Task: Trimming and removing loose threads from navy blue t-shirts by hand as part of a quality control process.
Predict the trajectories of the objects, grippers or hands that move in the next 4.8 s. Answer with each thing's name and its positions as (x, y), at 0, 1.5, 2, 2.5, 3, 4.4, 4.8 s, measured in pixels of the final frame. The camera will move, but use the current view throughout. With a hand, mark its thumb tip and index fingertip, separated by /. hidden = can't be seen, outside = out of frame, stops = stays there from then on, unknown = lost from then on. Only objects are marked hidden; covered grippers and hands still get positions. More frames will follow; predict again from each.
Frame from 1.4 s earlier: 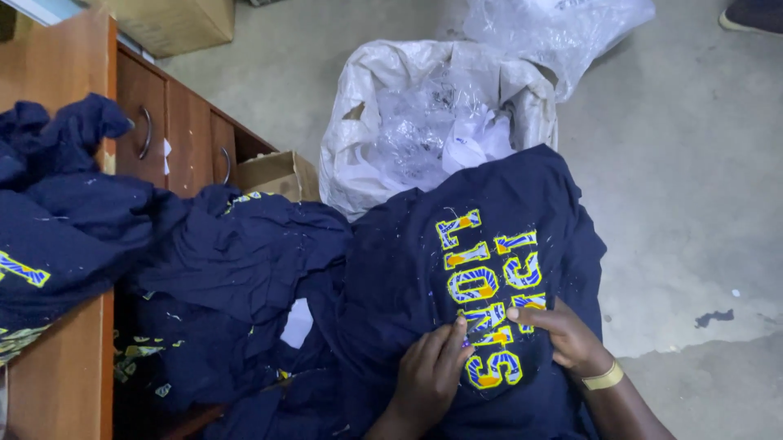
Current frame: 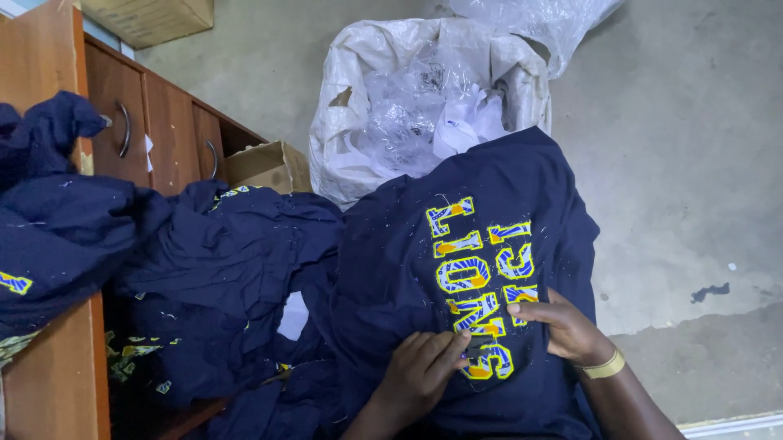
small purple thread snips: (465, 351) (474, 341) (469, 343) (464, 335) (441, 329) (443, 349) (445, 353)
left hand: (467, 359)/(467, 334) (473, 345)/(479, 324) (469, 350)/(471, 321) (465, 345)/(462, 316) (441, 333)/(442, 301) (448, 352)/(443, 329) (450, 358)/(442, 333)
right hand: (509, 305)/(482, 281) (508, 300)/(494, 274) (510, 300)/(493, 276) (515, 303)/(498, 276) (520, 325)/(496, 299) (520, 304)/(496, 286) (524, 300)/(497, 282)

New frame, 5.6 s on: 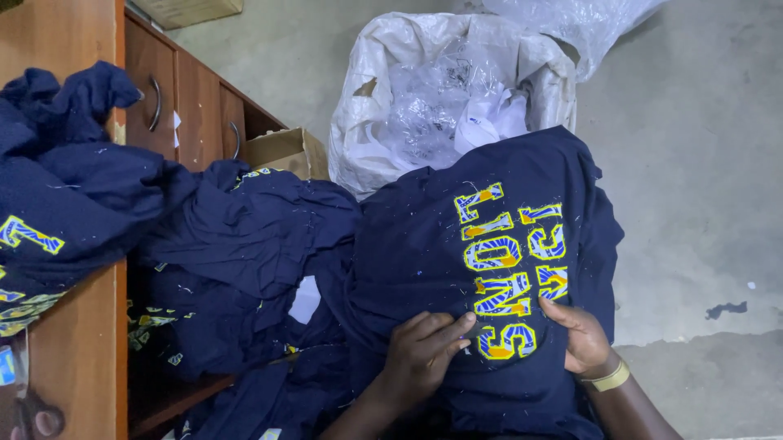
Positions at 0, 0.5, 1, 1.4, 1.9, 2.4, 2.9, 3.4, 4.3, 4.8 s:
navy t-shirt with ISK LIONS lettering: (488, 270) (488, 271) (490, 272) (489, 274) (488, 272) (487, 276) (484, 284) (479, 278) (467, 283) (470, 277)
small purple thread snips: (469, 336) (473, 342) (466, 337) (474, 341) (480, 359) (471, 383) (460, 387) (474, 397) (442, 376) (442, 376)
left hand: (467, 338)/(471, 316) (472, 351)/(476, 324) (471, 353)/(485, 335) (469, 344)/(485, 337) (482, 367)/(482, 343) (482, 384)/(463, 355) (479, 392)/(465, 355) (491, 389)/(480, 364) (452, 381)/(430, 349) (455, 385)/(431, 357)
right hand: (544, 300)/(521, 280) (544, 297)/(521, 278) (544, 299)/(515, 281) (542, 300)/(513, 283) (544, 299)/(520, 279) (528, 351)/(536, 311) (523, 341)/(516, 302) (516, 328)/(498, 302) (497, 371)/(471, 348) (489, 370)/(480, 340)

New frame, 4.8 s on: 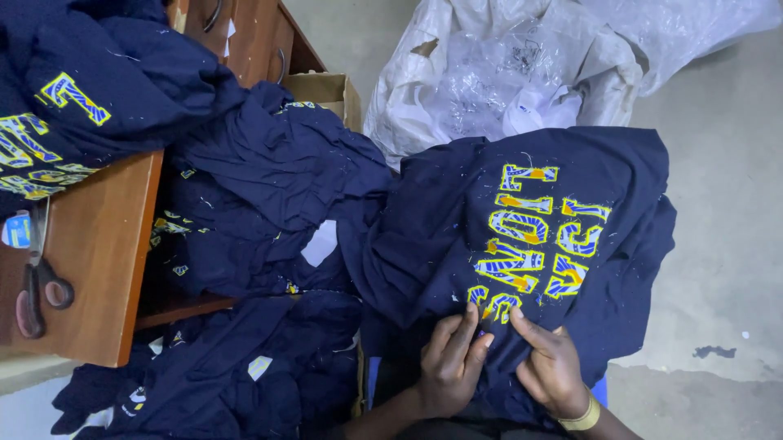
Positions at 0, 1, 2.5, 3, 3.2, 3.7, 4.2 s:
small purple thread snips: (478, 329) (481, 329) (472, 315) (497, 324) (503, 324) (506, 309) (513, 318)
left hand: (488, 340)/(471, 308) (487, 339)/(476, 313) (476, 321)/(469, 294) (500, 329)/(500, 302) (516, 339)/(509, 296) (514, 321)/(516, 285) (513, 329)/(522, 301)
right hand: (508, 341)/(508, 309) (510, 344)/(511, 313) (528, 323)/(526, 295) (541, 308)/(530, 280) (537, 348)/(550, 309) (557, 307)/(548, 276) (556, 305)/(550, 273)

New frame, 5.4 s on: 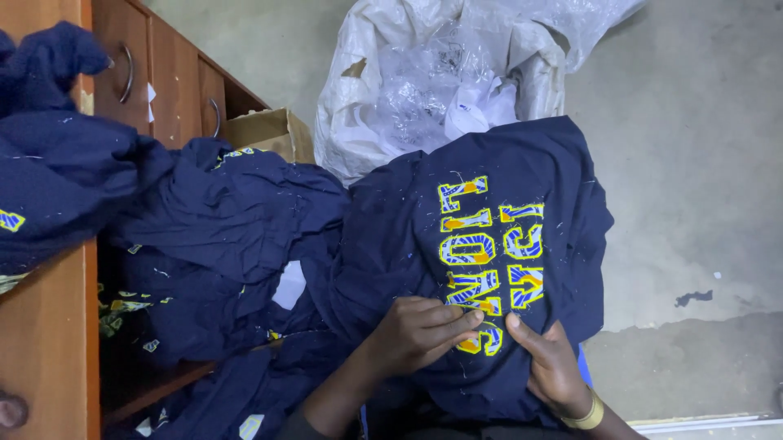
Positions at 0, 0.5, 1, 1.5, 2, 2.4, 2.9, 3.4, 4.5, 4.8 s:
small purple thread snips: (477, 328) (472, 322) (444, 322) (449, 325) (470, 336) (498, 349) (469, 302) (477, 290) (456, 285) (471, 279)
left hand: (471, 336)/(480, 317) (474, 332)/(467, 309) (448, 332)/(435, 310) (448, 335)/(439, 317) (500, 340)/(497, 311) (502, 359)/(506, 337) (476, 310)/(471, 286) (471, 301)/(475, 284) (468, 292)/(463, 268) (473, 287)/(469, 261)
right hand: (510, 314)/(499, 280) (518, 325)/(510, 294) (525, 315)/(503, 296) (526, 319)/(504, 299) (555, 298)/(520, 308) (503, 305)/(483, 272) (518, 296)/(502, 271) (518, 301)/(504, 275) (520, 301)/(504, 288) (517, 311)/(504, 293)

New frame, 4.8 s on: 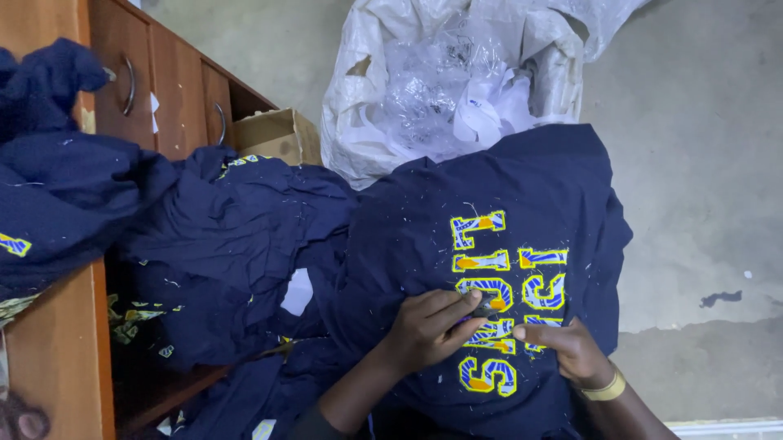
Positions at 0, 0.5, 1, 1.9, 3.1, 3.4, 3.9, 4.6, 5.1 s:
navy t-shirt with ISK LIONS lettering: (482, 288) (483, 289) (483, 291) (486, 290) (482, 284) (489, 285) (487, 289) (493, 288) (510, 295)
small purple thread snips: (477, 312) (481, 302) (473, 302) (476, 312) (510, 334) (519, 327) (523, 322) (518, 313) (544, 317)
left hand: (480, 318)/(475, 295) (478, 312)/(474, 295) (478, 307)/(471, 284) (487, 315)/(484, 295) (531, 331)/(518, 307) (529, 331)/(513, 309) (531, 328)/(517, 309) (525, 322)/(518, 297) (536, 329)/(544, 299)
right hand: (528, 339)/(514, 319) (521, 328)/(512, 297) (518, 327)/(510, 294) (523, 322)/(512, 282) (543, 295)/(521, 277) (561, 293)/(543, 278) (553, 319)/(546, 294) (569, 323)/(565, 293) (582, 298)/(563, 271)

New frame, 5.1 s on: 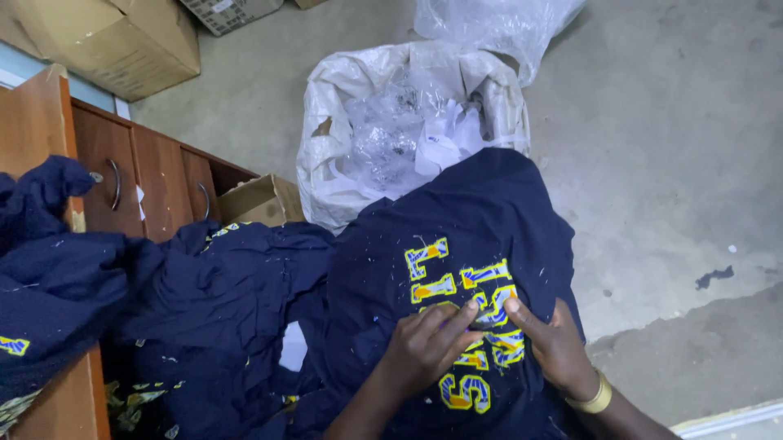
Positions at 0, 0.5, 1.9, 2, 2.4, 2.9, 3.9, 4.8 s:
small purple thread snips: (481, 321) (476, 320) (445, 296) (445, 296) (433, 301) (439, 296) (433, 304) (468, 294)
left hand: (480, 335)/(473, 306) (475, 327)/(470, 309) (444, 299)/(441, 281) (446, 299)/(442, 284) (445, 304)/(433, 286) (442, 301)/(434, 285) (447, 309)/(438, 287) (468, 295)/(463, 283)
right hand: (507, 298)/(494, 277) (507, 305)/(496, 286) (501, 314)/(481, 289) (499, 316)/(483, 285) (507, 315)/(490, 301) (510, 313)/(495, 298) (499, 318)/(504, 273) (492, 320)/(498, 275)

